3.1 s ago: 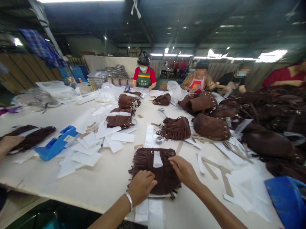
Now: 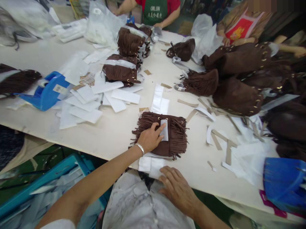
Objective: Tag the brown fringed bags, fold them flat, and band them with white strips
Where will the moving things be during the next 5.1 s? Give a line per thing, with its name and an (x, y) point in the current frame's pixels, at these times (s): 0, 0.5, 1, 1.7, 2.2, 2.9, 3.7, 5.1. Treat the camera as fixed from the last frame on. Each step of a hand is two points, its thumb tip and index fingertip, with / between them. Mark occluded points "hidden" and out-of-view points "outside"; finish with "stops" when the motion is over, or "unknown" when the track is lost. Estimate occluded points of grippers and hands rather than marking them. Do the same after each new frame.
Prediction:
long white strip: (157, 168) (153, 182) (155, 183) (157, 173) (156, 181) (161, 141) (162, 139) (164, 133)
left hand: (163, 137)/(165, 125) (163, 139)/(166, 126) (163, 138)/(166, 126) (163, 138)/(165, 126) (163, 139)/(166, 126) (156, 137)/(160, 120) (151, 140)/(166, 126) (160, 131)/(164, 129)
right hand: (162, 188)/(159, 181) (164, 187)/(158, 179) (161, 192)/(159, 186) (161, 182)/(166, 185) (163, 193)/(157, 193) (166, 131)/(170, 128) (168, 104)/(168, 99) (168, 131)/(165, 129)

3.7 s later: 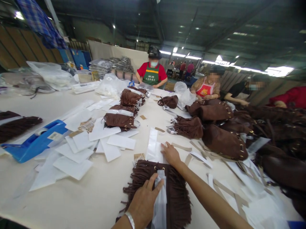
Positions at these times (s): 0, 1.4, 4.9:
long white strip: (160, 200) (161, 192) (163, 195)
left hand: (146, 203)/(163, 180) (157, 189)/(161, 184) (161, 195)/(162, 192)
right hand: (163, 150)/(162, 144) (166, 189)/(163, 187) unknown

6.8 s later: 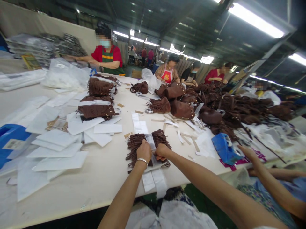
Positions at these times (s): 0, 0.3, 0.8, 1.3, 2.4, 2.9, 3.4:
brown fringed bag: (148, 150) (148, 150) (148, 150) (148, 150) (151, 154) (160, 152) (153, 143)
long white strip: (152, 148) (152, 148) (154, 148) (155, 147) (155, 148) (161, 148) (158, 142)
left hand: (151, 150)/(149, 147) (152, 150)/(149, 148) (153, 149)/(151, 149) (153, 147)/(152, 147) (158, 165)/(155, 171) (159, 162)/(157, 168) (144, 152)/(140, 148)
right hand: (152, 155)/(156, 156) (154, 156)/(159, 158) (161, 158)/(166, 159) (161, 135)/(162, 136) (150, 137)/(151, 138) (159, 132)/(157, 138) (165, 128)/(152, 132)

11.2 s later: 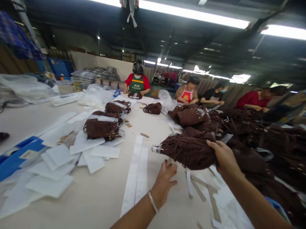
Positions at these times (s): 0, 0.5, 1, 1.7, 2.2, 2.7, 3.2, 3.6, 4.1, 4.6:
brown fringed bag: (189, 151) (178, 179) (136, 200) (136, 199) (135, 203) (137, 206) (140, 204) (141, 198) (140, 200) (141, 197)
left hand: (174, 165)/(172, 160) (168, 160)/(165, 154) (128, 180)/(126, 179) (121, 219)/(113, 208) (118, 225)/(116, 228) (121, 219)/(123, 218) (128, 227)/(128, 211) (125, 221)/(123, 213) (121, 219)/(119, 212) (119, 212)/(124, 203)
right hand: (206, 141)/(206, 140) (192, 193)/(189, 181) outside (154, 206)/(147, 195) (159, 207)/(155, 183) (148, 202)/(149, 197) (156, 219)/(155, 206) (154, 213)/(155, 203) (155, 210)/(154, 199) (156, 217)/(153, 217)

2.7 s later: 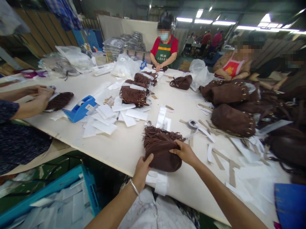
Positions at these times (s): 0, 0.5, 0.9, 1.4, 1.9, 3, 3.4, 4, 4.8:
left hand: (152, 152)/(152, 154) (156, 159)/(155, 152) (153, 156)/(151, 153) (151, 154)/(149, 151) (148, 151)/(151, 148) (145, 153)/(148, 149) (161, 158)/(162, 146) (160, 159)/(156, 145) (144, 151)/(148, 147)
right hand: (172, 149)/(172, 147) (176, 161)/(176, 155) (174, 159)/(175, 155) (176, 157)/(176, 151) (175, 162)/(173, 162) (165, 174)/(158, 164) (170, 158)/(166, 151) (167, 132)/(170, 129) (148, 126)/(153, 128)

